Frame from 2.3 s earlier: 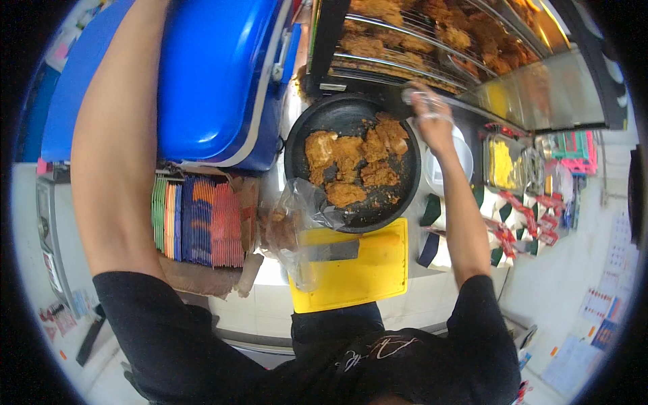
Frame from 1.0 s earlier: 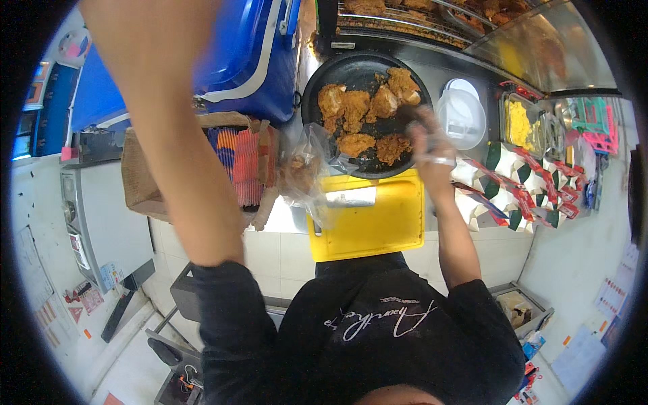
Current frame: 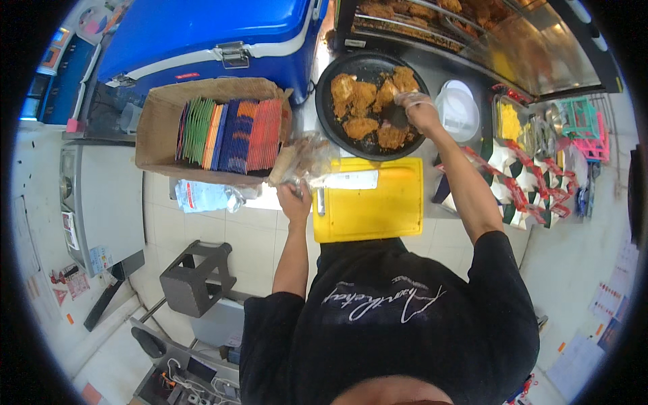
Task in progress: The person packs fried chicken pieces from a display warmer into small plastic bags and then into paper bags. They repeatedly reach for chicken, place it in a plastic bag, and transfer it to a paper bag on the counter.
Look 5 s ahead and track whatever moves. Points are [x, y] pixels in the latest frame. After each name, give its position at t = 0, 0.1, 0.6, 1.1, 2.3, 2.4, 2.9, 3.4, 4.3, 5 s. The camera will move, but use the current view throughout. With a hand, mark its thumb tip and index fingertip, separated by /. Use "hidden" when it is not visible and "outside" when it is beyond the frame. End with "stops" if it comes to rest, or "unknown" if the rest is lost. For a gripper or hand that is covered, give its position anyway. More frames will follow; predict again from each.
dark stone pestle: [397, 113] [394, 85] [382, 91] [397, 113] hidden hidden [412, 108] stops
fried chicken piece: [342, 91] [342, 91] [342, 91] [342, 91] [337, 94] [335, 97] [419, 140] [503, 200] [448, 150] [463, 148]
red, green and white paper meal box: [455, 161] [455, 161] [455, 161] [455, 161] [455, 161] [455, 161] [455, 161] [462, 158] [442, 147] [462, 147]
left hand: [303, 182]/[294, 188] [301, 180]/[293, 188] [300, 181]/[295, 191] [301, 183]/[295, 192] [299, 184]/[295, 192] [299, 183]/[294, 191] [321, 195]/[313, 197] [454, 142]/[450, 132] [415, 123]/[417, 121] [420, 195]/[422, 187]
right hand: [399, 101]/[399, 94] [405, 78]/[406, 70] [376, 95]/[375, 88] [406, 115]/[409, 103] [339, 108]/[336, 88] [339, 111]/[335, 95] [409, 143]/[412, 129] [504, 201]/[499, 187] [446, 153]/[444, 148] [371, 141]/[353, 130]

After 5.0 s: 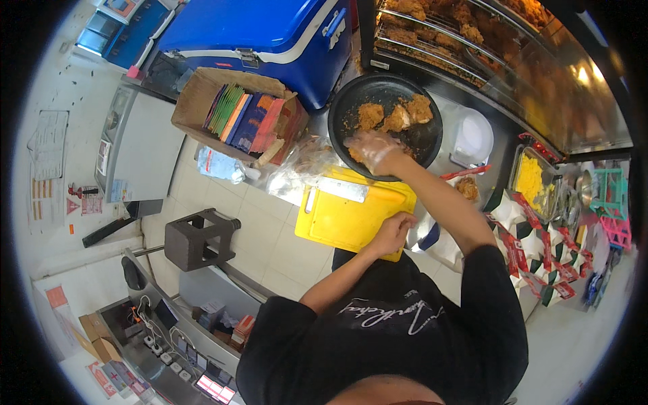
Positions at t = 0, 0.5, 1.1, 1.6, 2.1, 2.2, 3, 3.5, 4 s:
fried chicken piece: [359, 148] [365, 133] [491, 252] [482, 250] [496, 248] stops
fried chicken piece: [371, 115] [371, 115] [371, 115] [371, 115] [371, 115] [368, 115] [509, 168] hidden hidden
red, green and white paper meal box: hidden hidden [500, 252] [490, 243] stops
left hand: [406, 224]/[411, 217] [400, 250]/[404, 243] [508, 236]/[510, 233] [498, 220]/[500, 220] [430, 231]/[431, 226] [404, 236]/[405, 232] [446, 196]/[447, 188] [505, 186]/[507, 184] [451, 234]/[441, 234]
right hand: [370, 158]/[356, 144] [365, 148]/[369, 121] [487, 251]/[490, 248] [484, 239]/[482, 238] [430, 185]/[428, 160] [383, 144]/[370, 115] [508, 197]/[503, 155] [495, 221]/[505, 203] [480, 188]/[479, 170]

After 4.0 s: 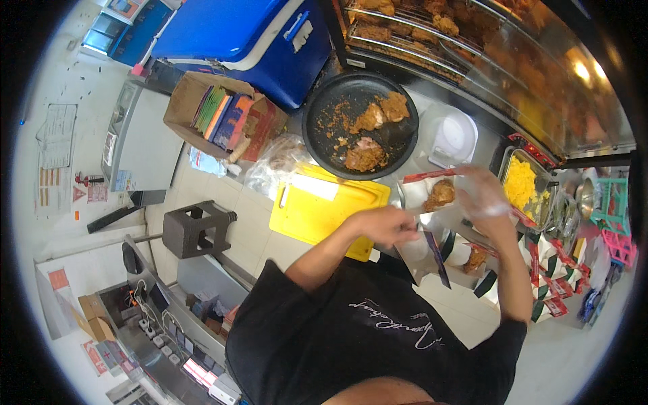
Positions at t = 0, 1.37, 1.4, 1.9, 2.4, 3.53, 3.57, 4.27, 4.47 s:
fried chicken piece: [370, 117] [496, 315] [497, 311] hidden hidden [496, 297] stops
fried chicken piece: [394, 106] [394, 106] [394, 106] [394, 106] [391, 104] [565, 263] [562, 266] hidden hidden
red, green and white paper meal box: hidden [495, 293] [494, 291] [517, 291] hidden [490, 288] stops
left hand: [420, 238]/[411, 237] [500, 291]/[514, 286] [499, 289]/[512, 285] [512, 284]/[519, 281] [370, 220]/[374, 216] [531, 254]/[538, 247] [538, 255]/[546, 247] [534, 265]/[545, 259] [474, 150]/[478, 147]
right hand: [458, 192]/[458, 173] [491, 314]/[497, 314] [493, 309]/[499, 310] [504, 288]/[506, 287] [395, 115]/[396, 95] [565, 266]/[572, 233] [562, 273]/[572, 242] [507, 253]/[512, 245] [516, 262]/[521, 256]

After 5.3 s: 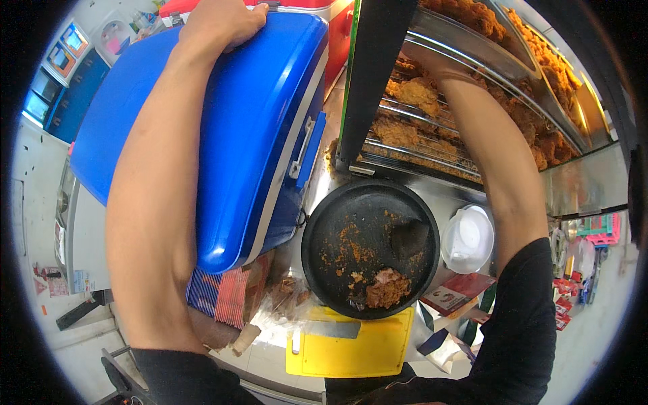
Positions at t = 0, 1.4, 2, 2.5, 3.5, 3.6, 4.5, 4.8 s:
left hand: [262, 6]/[232, 20] [300, 16]/[280, 2] [296, 11]/[280, 3] [292, 13]/[276, 4] [292, 8]/[282, 5] [292, 8]/[283, 4] unknown
right hand: [424, 62]/[433, 60] [406, 60]/[417, 57] [510, 124]/[512, 102] [494, 82]/[501, 59] [403, 261]/[396, 238] [395, 292]/[395, 267] [363, 295]/[369, 284] [398, 274]/[387, 265]

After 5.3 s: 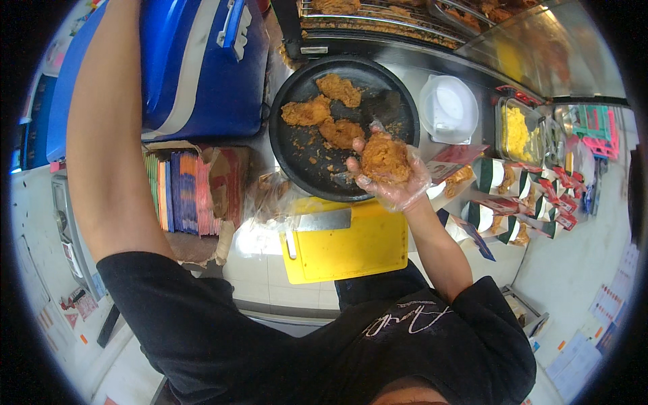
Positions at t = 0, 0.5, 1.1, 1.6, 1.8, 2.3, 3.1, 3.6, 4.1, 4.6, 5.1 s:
fried chicken piece with exposed pink meat: [385, 159] [396, 152] [371, 155] [339, 130] [335, 133] [331, 140] [398, 153] [391, 150] [385, 154] [390, 148] [390, 144]
right hand: [417, 155]/[375, 129] [428, 132]/[373, 122] [383, 137]/[369, 133] [378, 148]/[369, 138] [370, 156]/[372, 143] [316, 148]/[321, 132] [386, 151]/[397, 139] [412, 198]/[412, 184] [386, 151]/[388, 145] [397, 139]/[401, 137] [404, 123]/[408, 119]

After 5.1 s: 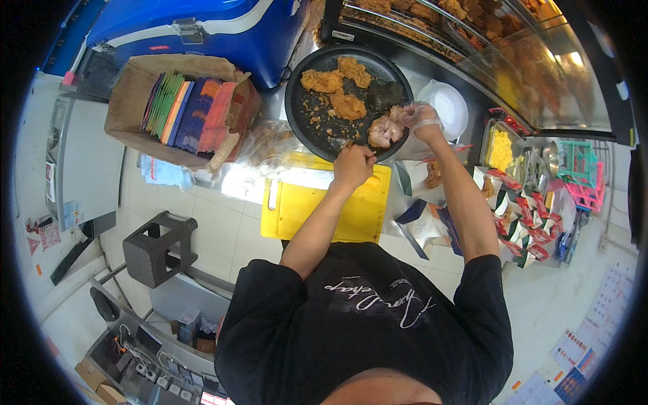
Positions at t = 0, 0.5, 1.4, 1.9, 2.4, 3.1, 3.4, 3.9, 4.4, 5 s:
small chicken morsel: hidden hidden hidden hidden hidden hidden [357, 150] [345, 128] hidden hidden
left hand: [373, 159]/[370, 156] [371, 165]/[369, 162] [368, 171]/[365, 168] [373, 156]/[365, 154] [375, 149]/[367, 145] [358, 151]/[352, 150] [356, 152]/[350, 150] [337, 140]/[334, 133] [272, 234]/[270, 222] outside
right hand: [402, 117]/[406, 115] [401, 119]/[403, 118] [402, 137]/[401, 133] [396, 139]/[399, 138] [397, 142]/[389, 128] [374, 145]/[372, 133] [376, 142]/[375, 137] [356, 171]/[361, 158] [341, 196]/[341, 185] [327, 188]/[328, 175]

